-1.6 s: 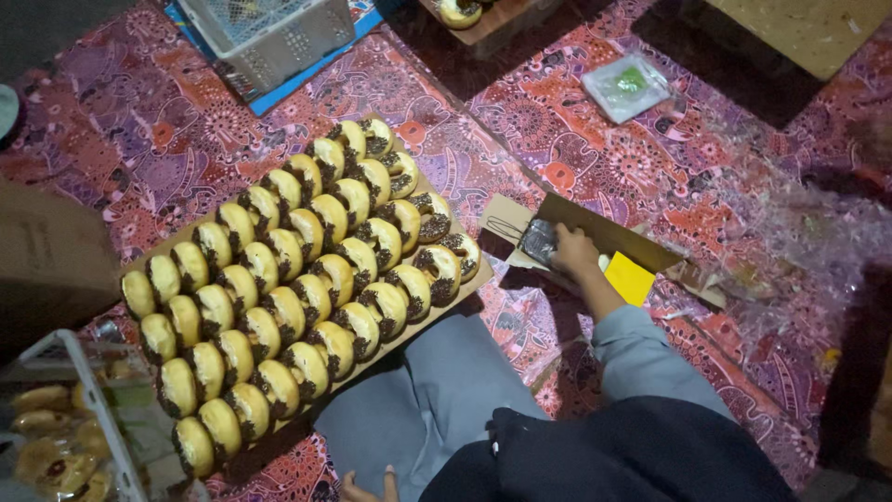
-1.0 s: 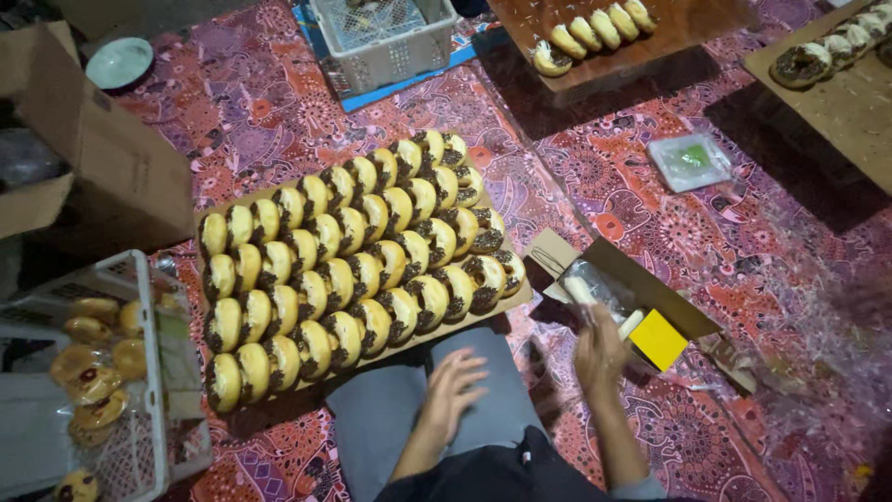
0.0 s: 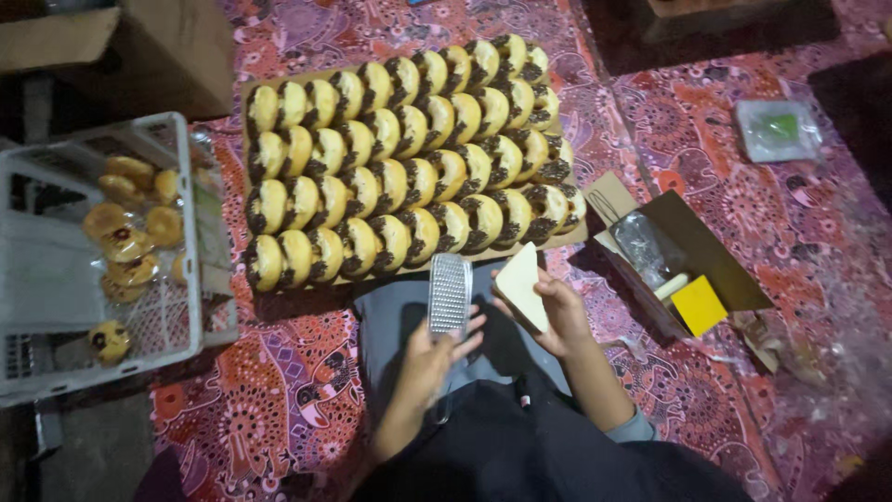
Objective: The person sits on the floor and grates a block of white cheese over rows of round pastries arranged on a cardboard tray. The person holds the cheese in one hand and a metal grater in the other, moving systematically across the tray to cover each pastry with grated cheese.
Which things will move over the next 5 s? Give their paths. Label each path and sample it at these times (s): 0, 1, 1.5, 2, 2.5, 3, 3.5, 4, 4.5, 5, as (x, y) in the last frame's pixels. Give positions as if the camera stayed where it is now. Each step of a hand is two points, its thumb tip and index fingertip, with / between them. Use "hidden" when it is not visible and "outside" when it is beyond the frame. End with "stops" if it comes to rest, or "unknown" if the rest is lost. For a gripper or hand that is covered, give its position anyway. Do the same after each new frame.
white cheese block: (521, 286) (509, 272) (523, 268) (563, 251) (459, 288) (378, 291) (378, 310) (399, 310) (301, 266) (278, 250)
metal hand grater: (449, 296) (223, 306) (232, 297) (277, 289) (301, 316) (321, 278) (343, 263) (346, 291) (313, 264) (307, 242)
cardboard tray of donuts: (408, 167) (406, 161) (406, 167) (437, 145) stops
left hand: (458, 329)/(460, 305) (238, 288)/(254, 285) (263, 279)/(264, 277) (301, 280)/(302, 278) (323, 342)/(316, 335) (340, 315)/(339, 302) (370, 317)/(362, 304) (350, 322)/(359, 316) (321, 296)/(333, 295) (320, 280)/(329, 281)
right hand: (540, 285)/(511, 263) (510, 253)/(512, 248) (528, 240)/(521, 240) (563, 219)/(557, 226) (466, 309)/(460, 273) (395, 311)/(392, 283) (399, 314)/(401, 282) (399, 311)/(403, 284) (298, 273)/(302, 243) (271, 251)/(280, 244)

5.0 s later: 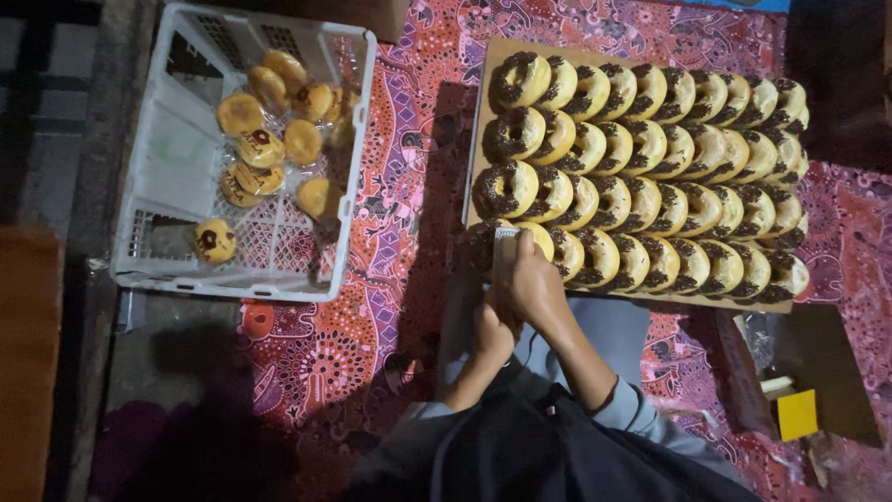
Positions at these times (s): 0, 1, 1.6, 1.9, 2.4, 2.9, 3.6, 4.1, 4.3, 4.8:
white cheese block: (506, 259) (535, 260) (556, 284) (538, 271) (547, 253) (583, 277) (628, 267) (604, 263) (616, 257) (651, 287)
metal hand grater: (503, 248) (515, 353) (539, 272) (530, 261) (550, 329) (566, 272) (588, 333) (593, 298) (603, 342) (634, 278)
left hand: (508, 294)/(514, 297) (508, 387)/(512, 391) (539, 308)/(547, 318) (543, 298)/(544, 299) (544, 361)/(544, 365) (567, 305)/(573, 314) (576, 365)/(573, 372) (594, 316)/(601, 318) (592, 375)/(595, 381) (631, 314)/(634, 322)
right hand: (500, 259)/(509, 253) (537, 259)/(544, 236) (560, 290)/(575, 259) (533, 260)/(552, 248) (546, 255)/(558, 230) (584, 284)/(599, 259) (628, 267)/(633, 247) (604, 253)/(619, 250) (618, 255)/(631, 241) (656, 290)/(670, 269)

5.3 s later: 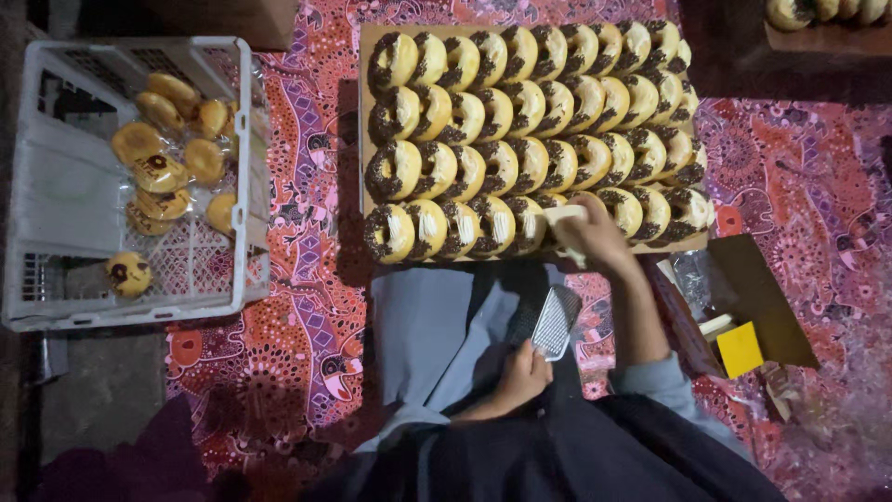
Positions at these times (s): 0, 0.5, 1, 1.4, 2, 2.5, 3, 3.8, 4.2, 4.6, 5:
white cheese block: (563, 224) (561, 230) (629, 228) (601, 217) (662, 228) (632, 203) (673, 206) (731, 209) (709, 195) (777, 208) (730, 200)
metal hand grater: (555, 322) (555, 256) (587, 285) (587, 248) (626, 239) (625, 281) (656, 208) (690, 224) (685, 234) (718, 260) (708, 218)
left hand: (542, 347)/(540, 354) (562, 277)/(568, 275) (579, 315)/(581, 325) (596, 270)/(598, 268) (620, 273)/(624, 276) (618, 310)/(620, 319) (649, 247)/(652, 235) (683, 258)/(680, 263) (690, 264)/(687, 270) (711, 290)/(705, 300) (711, 240)/(709, 242)
right hand: (567, 218)/(570, 202) (559, 220)/(574, 209) (629, 225)/(635, 208) (600, 213)/(613, 206) (667, 228)/(678, 209) (635, 199)/(643, 188) (677, 205)/(686, 192) (733, 211)/(743, 195) (708, 195)/(718, 180) (775, 199)/(778, 186) (732, 194)/(740, 181)

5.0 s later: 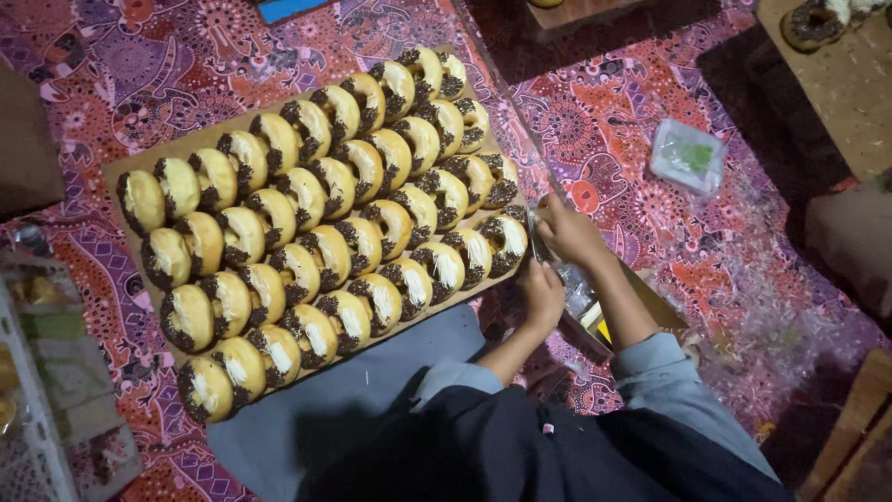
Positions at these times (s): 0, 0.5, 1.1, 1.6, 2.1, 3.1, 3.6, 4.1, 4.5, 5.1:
white cheese block: (541, 227) (559, 225) (467, 304) (273, 372) (176, 376) (176, 321) (195, 307) (216, 302) (247, 287) (258, 285)
metal hand grater: (537, 241) (546, 337) (375, 379) outside (171, 386) (198, 345) (234, 340) (247, 331) (281, 356) (276, 312)
left hand: (546, 264)/(546, 264) (542, 367)/(537, 375) (379, 419)/(389, 426) outside (193, 422)/(211, 428) (231, 370)/(233, 372) (257, 373)/(264, 381) (278, 362)/(280, 356) (296, 388)/(303, 402) (300, 337)/(309, 328)
right hand: (539, 223)/(544, 205) (553, 224)/(553, 207) (465, 304)/(462, 273) (273, 378)/(271, 341) (175, 388)/(177, 346) (166, 314)/(164, 294) (194, 306)/(196, 275) (212, 306)/(215, 283) (247, 288)/(250, 266) (255, 288)/(265, 280)

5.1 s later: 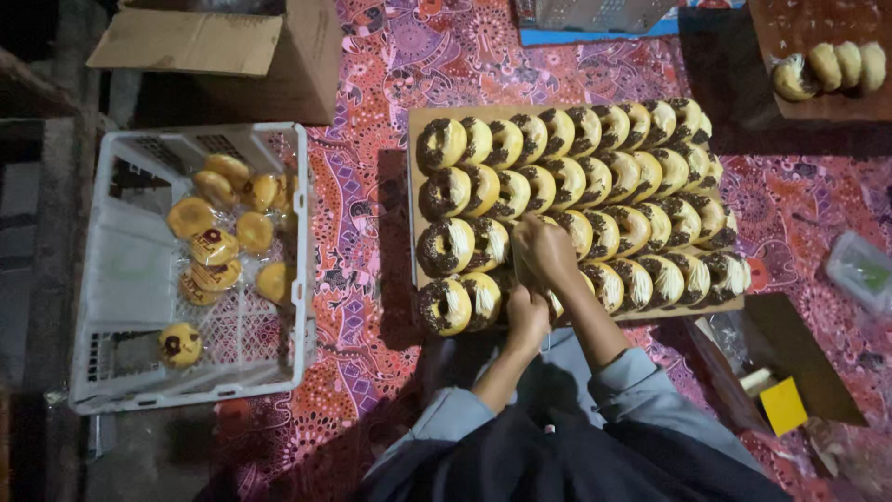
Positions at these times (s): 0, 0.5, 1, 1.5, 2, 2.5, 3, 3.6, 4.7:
white cheese block: (520, 231) (571, 232) (552, 236) (596, 230) (579, 230) (631, 228) (617, 229) (646, 219) (793, 307)
metal hand grater: (521, 259) (555, 286) (548, 264) (587, 287) (578, 264) (607, 246) (637, 301) (642, 250) (663, 310)
left hand: (537, 286)/(543, 283) (560, 317)/(558, 324) (560, 297)/(563, 289) (595, 317)/(590, 324) (593, 300)/(594, 303) (616, 277)/(614, 279) (637, 328)/(636, 330) (653, 279)/(652, 271) (655, 335)/(662, 342)
right hand: (520, 233)/(524, 230) (581, 231)/(580, 214) (555, 234)/(556, 219) (603, 225)/(608, 206) (581, 223)/(581, 208) (630, 226)/(635, 205) (623, 220)/(618, 210) (648, 216)/(649, 203) (805, 295)/(802, 281)

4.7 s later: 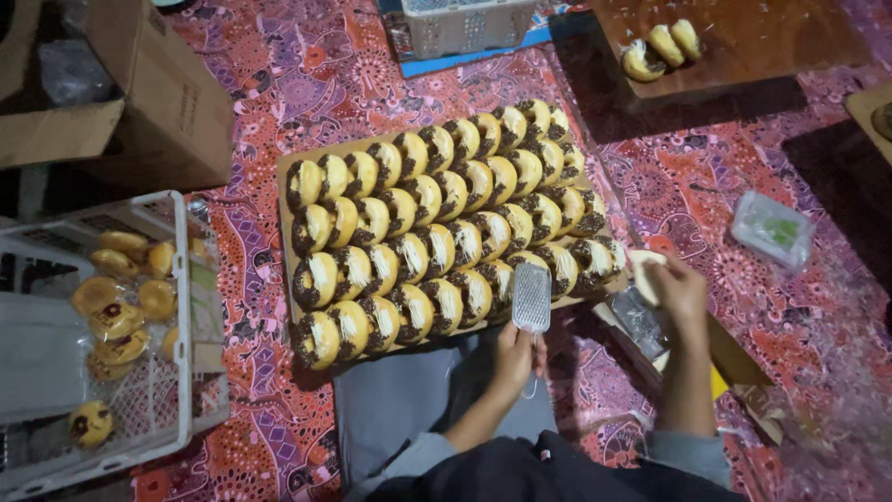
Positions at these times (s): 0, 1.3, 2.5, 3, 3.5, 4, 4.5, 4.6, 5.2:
white cheese block: (645, 273) (545, 204) (548, 197) (582, 182) (562, 182) (643, 179) (609, 183) (603, 183) (596, 186)
metal hand grater: (531, 297) (543, 279) (557, 241) (572, 196) (573, 219) (616, 216) (603, 201) (601, 202) (612, 225)
left hand: (527, 322)/(535, 328) (544, 308)/(549, 308) (557, 272)/(558, 280) (580, 222)/(582, 234) (577, 239)/(576, 248) (623, 246)/(623, 249) (624, 227)/(620, 225) (624, 230)/(619, 227) (625, 256)/(630, 259)
right hand: (650, 261)/(651, 247) (544, 201)/(550, 191) (552, 191)/(551, 182) (584, 184)/(589, 167) (560, 176)/(559, 177) (647, 172)/(647, 161) (609, 186)/(614, 168) (605, 186)/(608, 172) (597, 185)/(601, 174)

